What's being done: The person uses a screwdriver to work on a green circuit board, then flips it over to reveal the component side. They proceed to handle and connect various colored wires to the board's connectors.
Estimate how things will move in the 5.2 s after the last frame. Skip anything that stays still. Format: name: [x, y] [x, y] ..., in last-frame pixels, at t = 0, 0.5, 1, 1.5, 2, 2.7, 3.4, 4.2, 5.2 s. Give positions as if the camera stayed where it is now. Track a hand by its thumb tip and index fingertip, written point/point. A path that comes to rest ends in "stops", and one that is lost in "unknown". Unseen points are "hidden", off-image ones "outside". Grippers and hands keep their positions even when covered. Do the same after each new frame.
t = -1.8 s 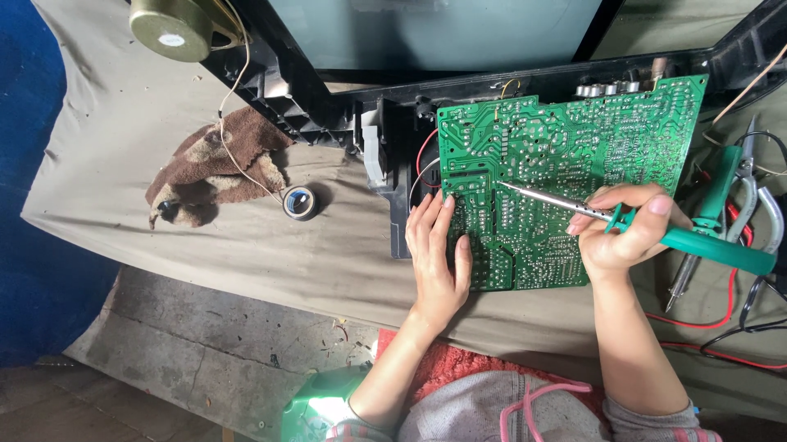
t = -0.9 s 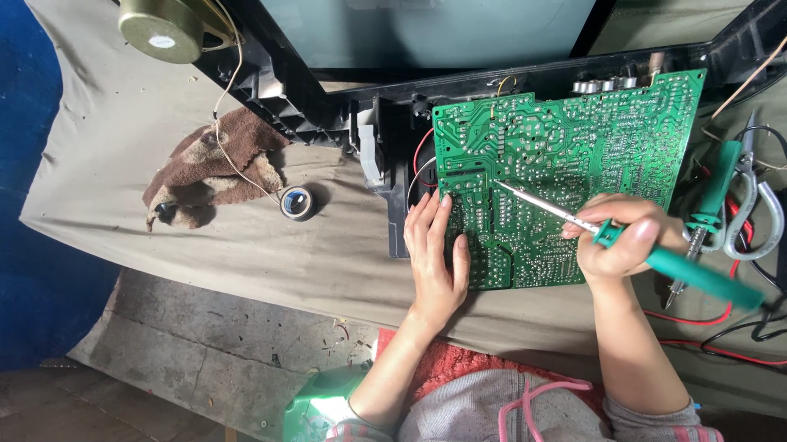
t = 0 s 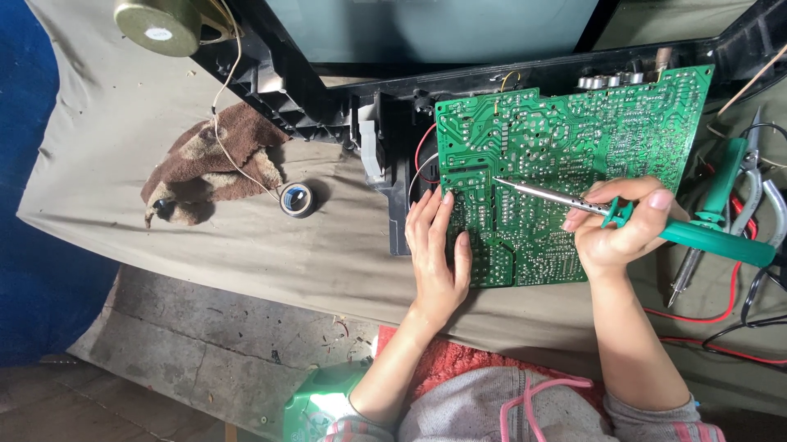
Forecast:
green-handled soldering iron: [635, 217] [625, 238] [653, 225] [673, 218] [671, 220] [666, 248] [652, 221] [642, 246] [661, 217]
right hand: [660, 194]/[598, 200] [647, 219]/[589, 211] [682, 210]/[619, 206] [710, 193]/[636, 203] [707, 196]/[633, 206] [693, 222]/[627, 227] [673, 191]/[610, 208] [656, 220]/[598, 219] [687, 187]/[623, 207]

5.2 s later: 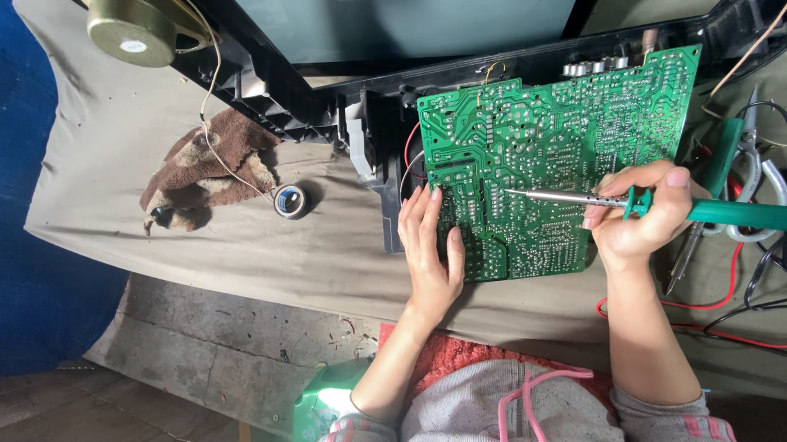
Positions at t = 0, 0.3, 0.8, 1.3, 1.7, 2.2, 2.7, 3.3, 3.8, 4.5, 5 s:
green-handled soldering iron: [649, 205] [649, 205] [649, 219] [649, 221] [672, 199] [664, 200] [662, 209] [661, 226] [673, 197] [670, 213] [665, 229]
right hand: [674, 174]/[611, 196] [668, 174]/[610, 197] [662, 187]/[607, 212] [664, 191]/[610, 210] [705, 169]/[637, 193] [690, 168]/[626, 193] [683, 176]/[622, 198] [678, 192]/[619, 207] [703, 165]/[637, 189] [692, 178]/[629, 196] [686, 195]/[625, 207]

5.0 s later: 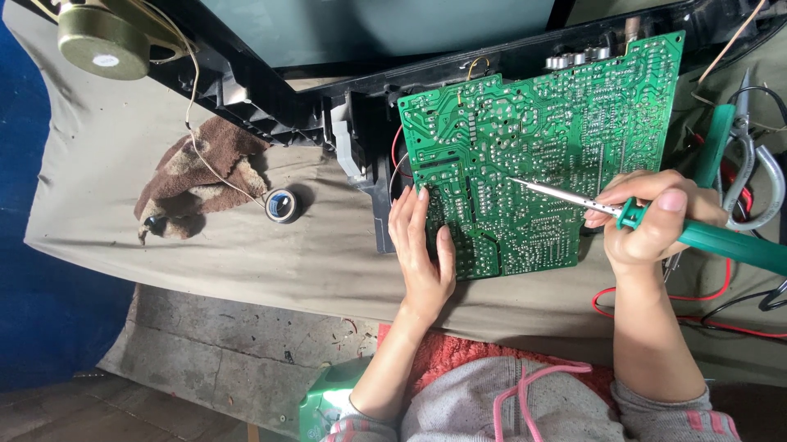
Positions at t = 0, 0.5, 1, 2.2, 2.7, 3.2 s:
green-handled soldering iron: [649, 221] [667, 187] [661, 191] [743, 197] hidden hidden
right hand: [668, 187]/[611, 200] [699, 155]/[630, 177] [693, 159]/[622, 179] outside/[712, 183] unknown

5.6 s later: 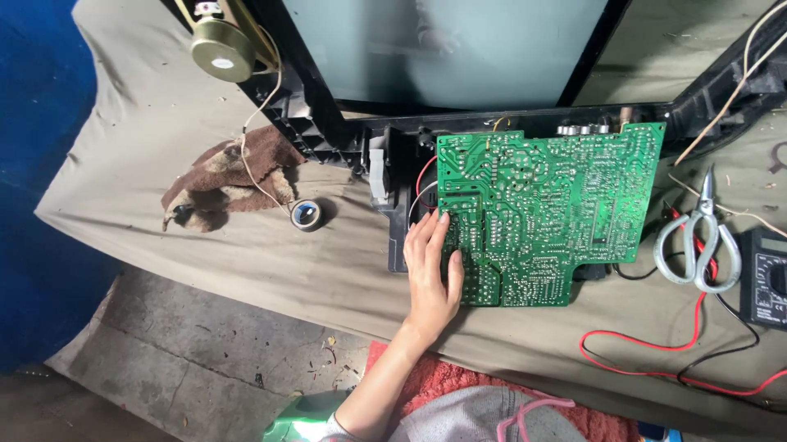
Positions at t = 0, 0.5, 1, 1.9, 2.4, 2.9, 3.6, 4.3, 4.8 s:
green and brown circuit board: [544, 211] [544, 211] [541, 217] [564, 227] [535, 201] [539, 225] [561, 246] [563, 253] [545, 278]
left hand: [455, 253]/[444, 217] [452, 254]/[443, 218] [454, 256]/[436, 219] [451, 271]/[434, 221] [405, 218]/[385, 231] [410, 259]/[371, 209] [481, 263]/[460, 235] [484, 274]/[464, 242] [612, 345]/[603, 264]

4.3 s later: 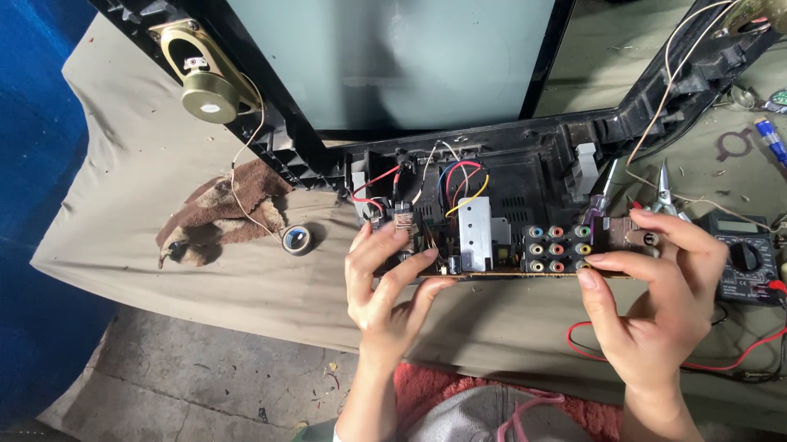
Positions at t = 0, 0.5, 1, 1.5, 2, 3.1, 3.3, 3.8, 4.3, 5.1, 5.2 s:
green and brown circuit board: [523, 255] [509, 280] [509, 290] [492, 294] [452, 290] [477, 277] [471, 269] [479, 260] [476, 253] [473, 235] [473, 233]
left hand: [449, 280]/[429, 253] [558, 329]/[540, 260] [555, 323]/[544, 278] [513, 348]/[501, 298] [442, 394]/[418, 358] [443, 375]/[442, 373] [441, 364]/[452, 353] [474, 356]/[469, 342] [451, 318]/[441, 304] [472, 303]/[467, 296] [472, 304]/[462, 293]
right hand: [591, 265]/[600, 260] [584, 328]/[669, 272] [592, 342]/[619, 286] [545, 373]/[576, 310] [467, 384]/[472, 361] [516, 384]/[504, 388] [505, 377]/[511, 370] [517, 366]/[523, 331] [523, 338]/[519, 323] [529, 325]/[537, 292] [522, 319]/[531, 292]

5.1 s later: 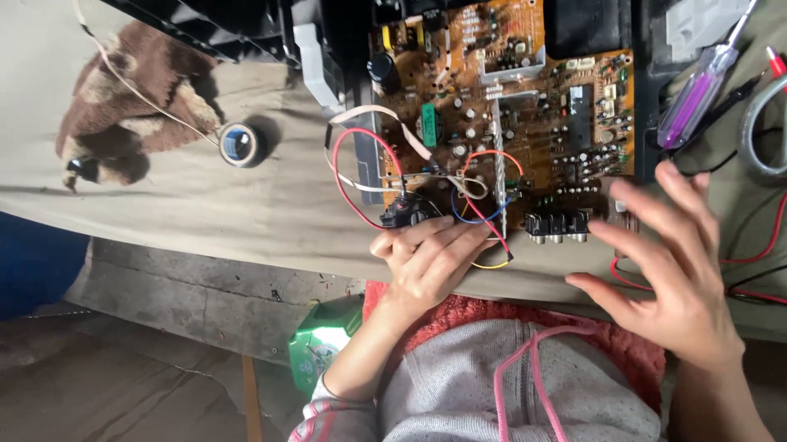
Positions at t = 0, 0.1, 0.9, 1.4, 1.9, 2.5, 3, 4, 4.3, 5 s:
left hand: [489, 237]/[482, 230] [488, 239]/[475, 227] [483, 233]/[472, 225] [491, 261]/[470, 240] [487, 258]/[504, 239] [505, 232]/[510, 230] [503, 230]/[511, 229] [506, 229]/[512, 227] [509, 233]/[523, 226] [545, 245]/[540, 209]
right hand: [570, 268]/[593, 222] [562, 260]/[584, 223] [538, 228]/[548, 209] [515, 249]/[540, 208] [528, 226]/[536, 198] [525, 238]/[544, 208] [528, 237]/[550, 203] [545, 233]/[566, 215] [550, 233]/[568, 215] [579, 237]/[587, 202]

